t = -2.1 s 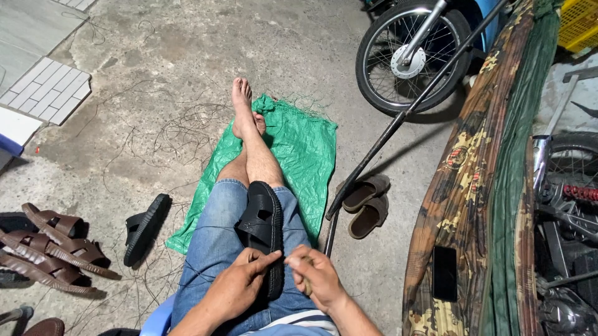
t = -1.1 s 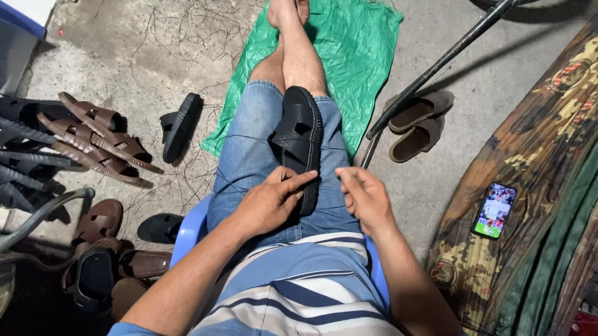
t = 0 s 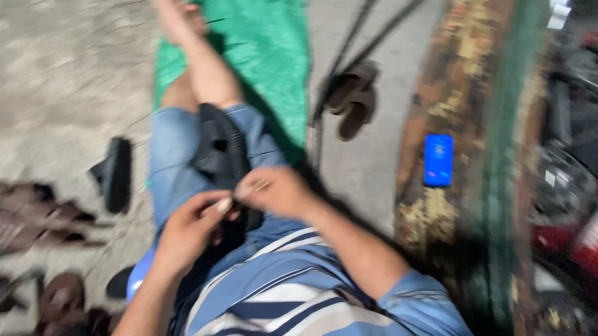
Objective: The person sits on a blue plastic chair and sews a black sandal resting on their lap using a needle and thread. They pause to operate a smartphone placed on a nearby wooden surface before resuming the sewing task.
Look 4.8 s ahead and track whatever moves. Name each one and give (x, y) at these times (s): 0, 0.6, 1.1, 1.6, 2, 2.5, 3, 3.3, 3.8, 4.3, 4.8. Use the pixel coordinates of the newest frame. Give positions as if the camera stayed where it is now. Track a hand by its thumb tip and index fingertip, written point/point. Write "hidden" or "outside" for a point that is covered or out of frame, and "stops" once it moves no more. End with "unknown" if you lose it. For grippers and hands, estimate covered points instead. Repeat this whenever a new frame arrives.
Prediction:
black slide sandal: (222, 154) (214, 164) (217, 162) (208, 167) (208, 167) (220, 154) (218, 156) (207, 161) (211, 153) (213, 159) (214, 159)
brass-handled sewing awl: (260, 185) (273, 190) (272, 188) (240, 184) (244, 193) (250, 192) (248, 191) (243, 193) (247, 196) (276, 189) (250, 199)
thin black sewing thread: (224, 182) (253, 192) (249, 189) (199, 199) (200, 205) hidden hidden hidden hidden hidden (223, 204)
left hand: (227, 204)/(230, 194) (220, 221)/(228, 219) (230, 205)/(235, 193) (174, 192)/(183, 183) (177, 204)/(180, 199) (246, 202)/(247, 196) (243, 202)/(245, 197) (211, 212)/(217, 211) (232, 204)/(245, 180) (227, 204)/(239, 181) (220, 217)/(217, 190)
right hand: (240, 196)/(238, 186) (255, 195)/(254, 187) (253, 194)/(249, 190) (249, 190)/(238, 184) (254, 199)/(239, 195) (265, 198)/(249, 193) (261, 196)/(250, 191) (257, 200)/(245, 194) (257, 203)/(242, 194) (255, 196)/(252, 187) (231, 206)/(222, 202)

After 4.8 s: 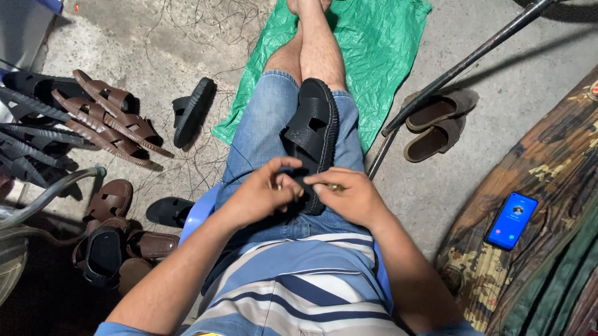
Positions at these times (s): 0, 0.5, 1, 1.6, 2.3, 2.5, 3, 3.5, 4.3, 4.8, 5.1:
brass-handled sewing awl: (334, 187) (451, 165) (348, 182) (351, 191) (327, 175) (328, 177) (328, 174) (332, 177) (356, 183) (349, 183) (346, 181)
thin black sewing thread: (305, 181) (377, 164) (332, 172) (330, 185) hidden hidden hidden hidden hidden (332, 180) (310, 178)
left hand: (297, 191)/(301, 165) (297, 187)/(301, 181) (282, 178)/(300, 189) (325, 201)/(329, 172) (313, 188)/(314, 174) (318, 185)/(319, 180) (322, 184)/(322, 179) (320, 180)/(326, 174) (310, 175)/(326, 158) (316, 184)/(326, 156) (300, 193)/(304, 167)
right hand: (314, 186)/(306, 179) (467, 151)/(462, 132) (332, 179)/(329, 176) (330, 194)/(332, 194) (342, 187)/(326, 175) (343, 187)/(327, 178) (340, 183)/(329, 176) (336, 184)/(326, 175) (333, 183)/(333, 173) (333, 179)/(331, 176) (327, 182)/(319, 179)

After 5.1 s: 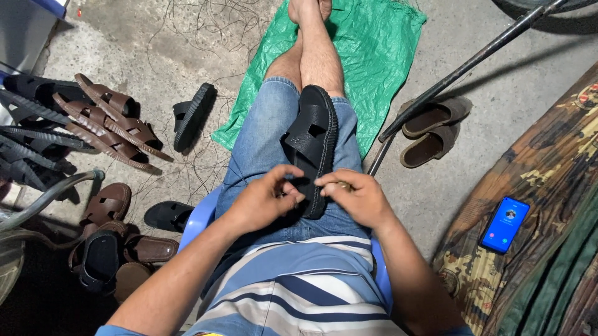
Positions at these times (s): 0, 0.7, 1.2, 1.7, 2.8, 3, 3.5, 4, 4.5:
brass-handled sewing awl: (344, 187) (370, 175) (350, 184) (349, 197) (333, 177) (332, 176) (324, 173) (327, 179) (355, 186)
thin black sewing thread: (309, 183) (344, 171) (345, 166) hidden hidden hidden hidden hidden hidden
left hand: (299, 198)/(303, 173) (297, 190)/(301, 185) (310, 193)/(306, 172) (322, 203)/(328, 179) (324, 187)/(328, 182) (323, 186)/(327, 182) (293, 180)/(299, 180) (315, 184)/(324, 167) (306, 175)/(322, 159)
right hand: (326, 187)/(318, 184) (355, 176)/(365, 155) (328, 180)/(326, 176) (329, 198)/(334, 203) (345, 187)/(331, 179) (345, 182)/(332, 173) (332, 186)/(323, 176) (329, 189)/(321, 176) (336, 195)/(335, 172)

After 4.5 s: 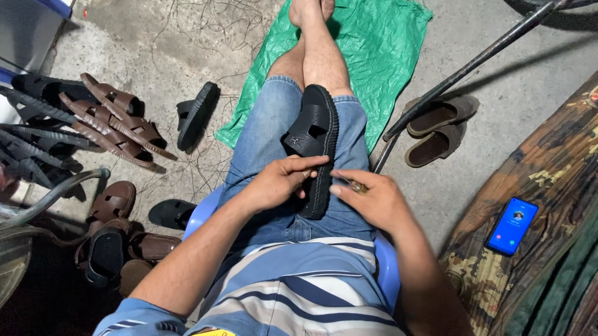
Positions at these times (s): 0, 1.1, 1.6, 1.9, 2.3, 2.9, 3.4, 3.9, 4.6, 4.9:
brass-handled sewing awl: (355, 186) (472, 186) (354, 183) (352, 182) (351, 191) (331, 173) (331, 174) (333, 173) (330, 173) (326, 172)
thin black sewing thread: hidden (460, 150) (345, 167) (329, 171) (323, 186) hidden hidden hidden hidden hidden
left hand: (306, 175)/(322, 158) (292, 185)/(298, 176) (283, 187)/(296, 185) (308, 180)/(315, 169) (312, 192)/(316, 182) (298, 179)/(304, 170) (317, 179)/(320, 175) (323, 181)/(327, 175) (306, 174)/(313, 171) (309, 176)/(305, 164)
right hand: (335, 195)/(335, 171) (508, 148)/(508, 142) (335, 181)/(332, 174) (333, 179)/(331, 175) (332, 190)/(328, 184) (342, 184)/(328, 172) (343, 183)/(327, 172) (342, 179)/(331, 171) (333, 180)/(325, 171) (336, 181)/(327, 169)

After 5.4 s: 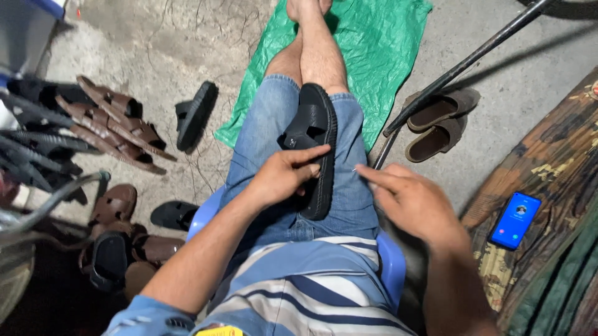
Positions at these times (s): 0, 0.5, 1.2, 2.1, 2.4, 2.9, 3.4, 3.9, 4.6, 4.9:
brass-handled sewing awl: (366, 175) (355, 177) (330, 171) (352, 170) (356, 175) (347, 195) (348, 169) (335, 167) (342, 164) (340, 165)
thin black sewing thread: hidden hidden (305, 169) (347, 157) (331, 168) (327, 189) (253, 165) hidden hidden hidden
left hand: (317, 170)/(327, 149) (312, 182)/(320, 151) (302, 168)/(296, 161) (267, 204)/(285, 217) (312, 178)/(313, 166) (320, 195)/(324, 177) (120, 156)/(118, 159) (320, 184)/(311, 155) (336, 177)/(334, 152) (332, 178)/(331, 152)
right hand: (377, 194)/(358, 169) (341, 170)/(340, 165) (320, 169)/(314, 164) (335, 171)/(336, 167) (332, 177)/(333, 174) (330, 198)/(329, 195) (358, 181)/(343, 164) (347, 178)/(332, 168) (354, 170)/(340, 161) (344, 171)/(335, 160)

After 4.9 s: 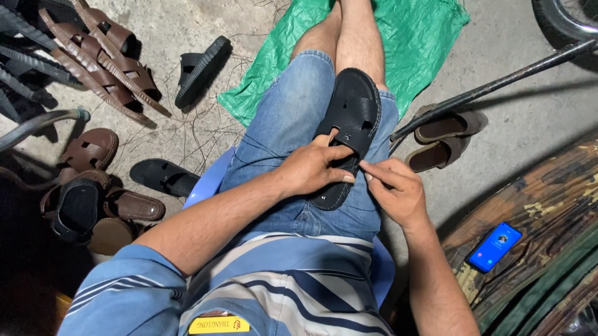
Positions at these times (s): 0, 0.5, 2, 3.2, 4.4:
black slide sandal: (349, 126) (350, 127) (342, 135) (344, 135) (343, 142)
brass-handled sewing awl: (364, 168) (372, 174) (358, 177) (380, 179) (372, 172)
thin black sewing thread: hidden hidden hidden (380, 164) (356, 162)
left hand: (355, 180)/(357, 151) (352, 179)/(355, 149) (331, 174)/(349, 152) (346, 158)/(351, 142) (319, 180)/(321, 174)
right hand: (366, 174)/(361, 162) (360, 167)/(357, 161) (373, 196)/(359, 174) (366, 169)/(359, 170) (354, 168)/(357, 159)

